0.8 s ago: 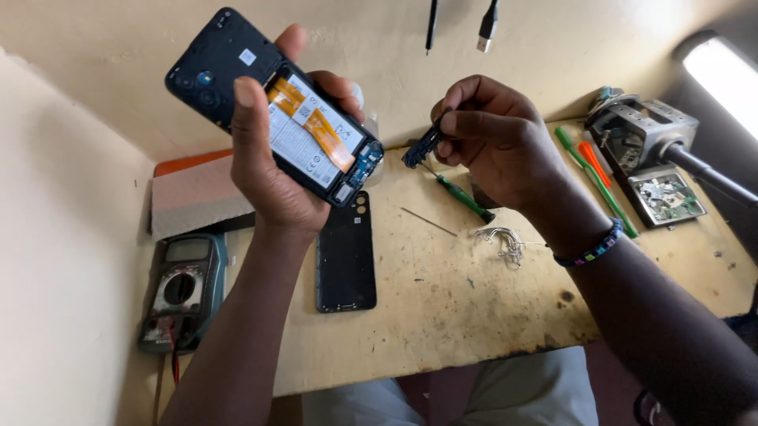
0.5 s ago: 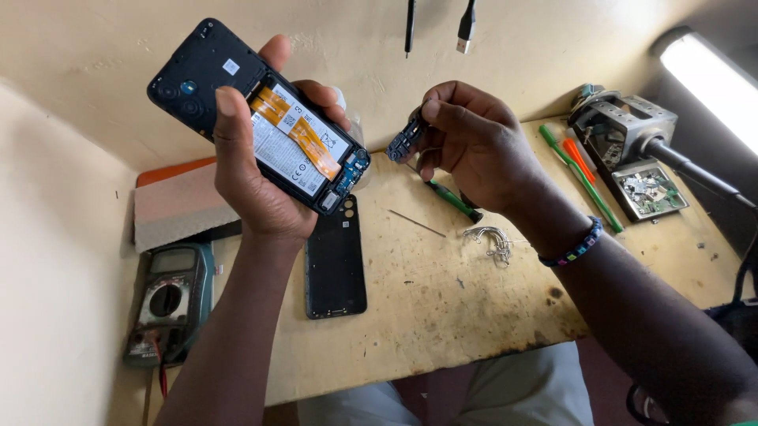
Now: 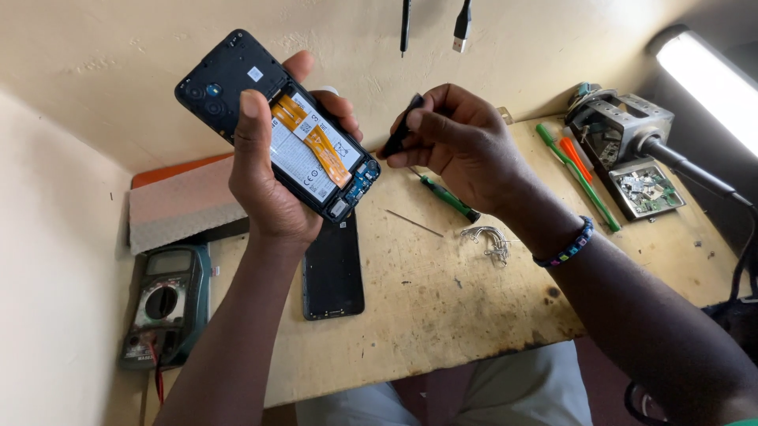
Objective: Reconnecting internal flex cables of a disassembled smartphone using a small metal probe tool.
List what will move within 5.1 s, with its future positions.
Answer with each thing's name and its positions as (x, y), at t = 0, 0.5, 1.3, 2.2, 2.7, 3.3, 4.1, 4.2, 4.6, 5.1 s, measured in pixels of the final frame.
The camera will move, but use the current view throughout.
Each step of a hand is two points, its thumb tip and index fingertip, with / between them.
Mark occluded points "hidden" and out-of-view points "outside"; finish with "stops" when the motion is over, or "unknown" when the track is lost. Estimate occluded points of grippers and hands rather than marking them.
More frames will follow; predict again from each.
opened Samsung smartphone: (278, 127) (291, 131) (290, 133) (292, 135) (312, 95) (318, 85) (318, 87) (314, 84) (314, 82) (327, 84)
small black plastic speaker cover: (402, 127) (407, 121) (355, 193) (361, 196) (376, 170) (379, 161) (380, 162) (377, 160) (376, 160) (381, 167)
left hand: (249, 102)/(310, 61) (261, 104)/(319, 66) (258, 99)/(315, 72) (257, 107)/(314, 70) (359, 176)/(347, 63) (356, 183)/(338, 50) (376, 176)/(352, 62) (370, 175)/(347, 57) (369, 178)/(349, 56) (373, 184)/(358, 59)
right hand: (415, 122)/(421, 120) (402, 132)/(416, 121) (364, 198)/(372, 195) (389, 164)/(389, 142) (402, 147)/(389, 142) (413, 135)/(385, 144) (407, 147)/(394, 150) (412, 144)/(385, 144) (408, 157)/(394, 153) (408, 148)/(396, 153)

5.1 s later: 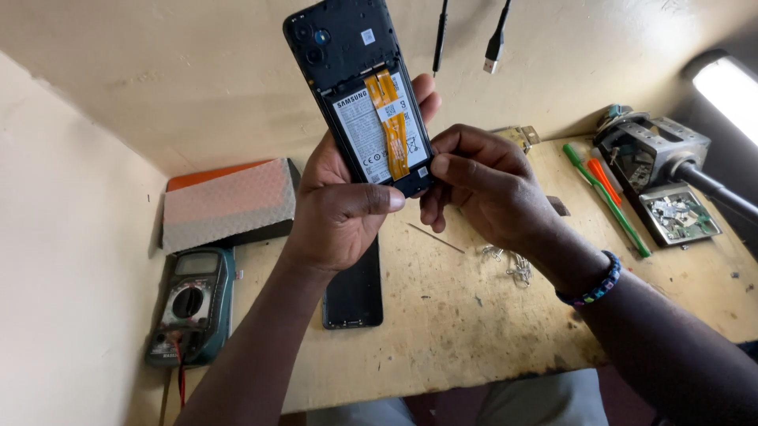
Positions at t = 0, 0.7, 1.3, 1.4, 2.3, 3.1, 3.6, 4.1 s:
opened Samsung smartphone: (362, 101) (361, 97) (362, 88) (360, 86) (366, 90) (361, 97) (319, 114) (300, 123)
small black plastic speaker cover: (410, 182) (403, 181) (404, 172) (403, 170) (408, 172) (405, 180) (378, 194) (346, 198)
left hand: (402, 198)/(393, 78) (371, 210)/(395, 72) (389, 196)/(394, 76) (387, 196)/(390, 73) (399, 192)/(389, 81) (384, 213)/(390, 78) (381, 178)/(369, 74) (318, 128)/(355, 84)
right hand: (436, 164)/(424, 169) (440, 161)/(428, 163) (443, 155)/(425, 157) (438, 170)/(424, 158) (429, 185)/(432, 165) (435, 173)/(432, 167) (440, 158)/(439, 161) (455, 203)/(458, 200)

